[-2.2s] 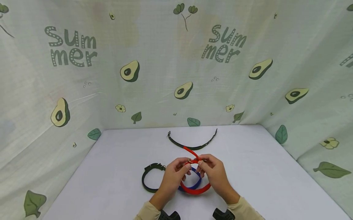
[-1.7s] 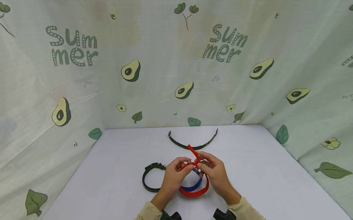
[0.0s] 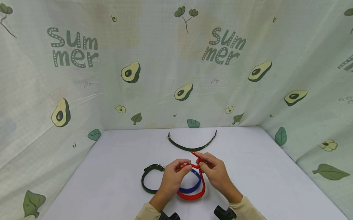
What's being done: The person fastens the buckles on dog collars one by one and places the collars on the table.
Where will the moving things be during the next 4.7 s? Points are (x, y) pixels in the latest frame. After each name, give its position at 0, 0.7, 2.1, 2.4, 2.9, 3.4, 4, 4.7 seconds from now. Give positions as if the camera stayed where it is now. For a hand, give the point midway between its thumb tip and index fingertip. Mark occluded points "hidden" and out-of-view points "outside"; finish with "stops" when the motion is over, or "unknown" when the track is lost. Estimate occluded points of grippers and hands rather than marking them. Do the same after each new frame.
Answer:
left hand: (193, 165) (191, 165) (190, 163) (190, 164) (191, 165) (190, 163) (187, 161) (181, 157)
right hand: (199, 161) (199, 162) (197, 165) (197, 165) (196, 164) (194, 164) (194, 167) (195, 167)

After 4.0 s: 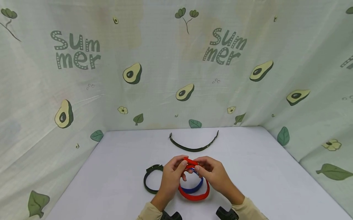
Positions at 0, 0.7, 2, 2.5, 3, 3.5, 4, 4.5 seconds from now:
left hand: (189, 161) (183, 157) (197, 167) (198, 167) (193, 165) (190, 162) (193, 165) (190, 164)

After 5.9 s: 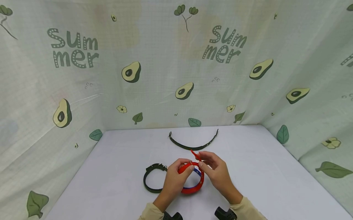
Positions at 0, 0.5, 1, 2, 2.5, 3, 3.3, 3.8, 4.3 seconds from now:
red dog collar: (191, 176) (191, 177) (190, 176) (190, 176) (190, 176) (193, 175) (194, 168) (195, 173) (201, 173)
left hand: (194, 166) (195, 166) (194, 166) (194, 165) (195, 165) (196, 161) (195, 155) (192, 158) (196, 160)

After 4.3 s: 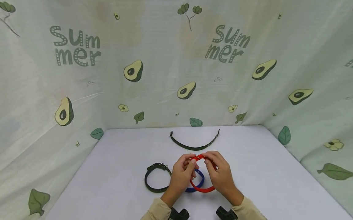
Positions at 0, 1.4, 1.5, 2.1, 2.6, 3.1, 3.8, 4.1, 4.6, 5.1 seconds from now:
red dog collar: (203, 174) (205, 170) (204, 168) (202, 166) (207, 166) (211, 167) (214, 168) (217, 170) (218, 171) (217, 173)
left hand: (198, 160) (197, 160) (196, 159) (191, 157) (196, 161) (201, 165) (204, 170) (206, 172) (208, 176) (209, 178)
right hand: (205, 160) (208, 158) (210, 158) (215, 161) (218, 160) (221, 159) (223, 160) (225, 161) (226, 164) (227, 166)

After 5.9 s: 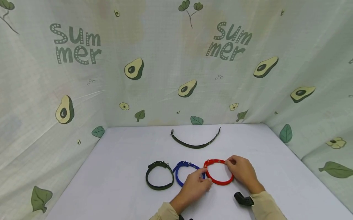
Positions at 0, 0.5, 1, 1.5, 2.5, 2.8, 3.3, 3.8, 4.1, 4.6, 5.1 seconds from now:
dark green dog collar, unbuckled: (195, 147) (195, 147) (195, 147) (195, 147) (195, 147) (196, 147) (195, 147) (197, 149) (199, 148) (200, 157) (201, 164)
left hand: (212, 177) (206, 171) (192, 157) (184, 153) (182, 144) (182, 146) (180, 147) (179, 147) (181, 145) (182, 148) (186, 150)
right hand: (230, 165) (229, 162) (229, 157) (222, 150) (214, 140) (213, 142) (214, 146) (216, 146) (217, 145) (219, 146) (218, 143)

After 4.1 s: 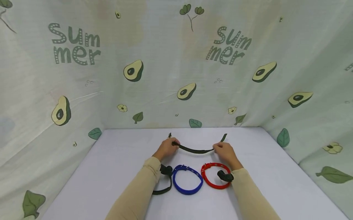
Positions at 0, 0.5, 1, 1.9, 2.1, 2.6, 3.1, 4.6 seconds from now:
dark green dog collar, unbuckled: (197, 152) (199, 160) (200, 168) (199, 177) (199, 180) (200, 182) (200, 184) (198, 189)
left hand: (179, 148) (181, 151) (185, 153) (180, 151) (181, 151) (181, 149) (183, 148) (184, 148)
right hand: (216, 148) (218, 149) (217, 146) (216, 149) (215, 150) (215, 150) (214, 152) (206, 157)

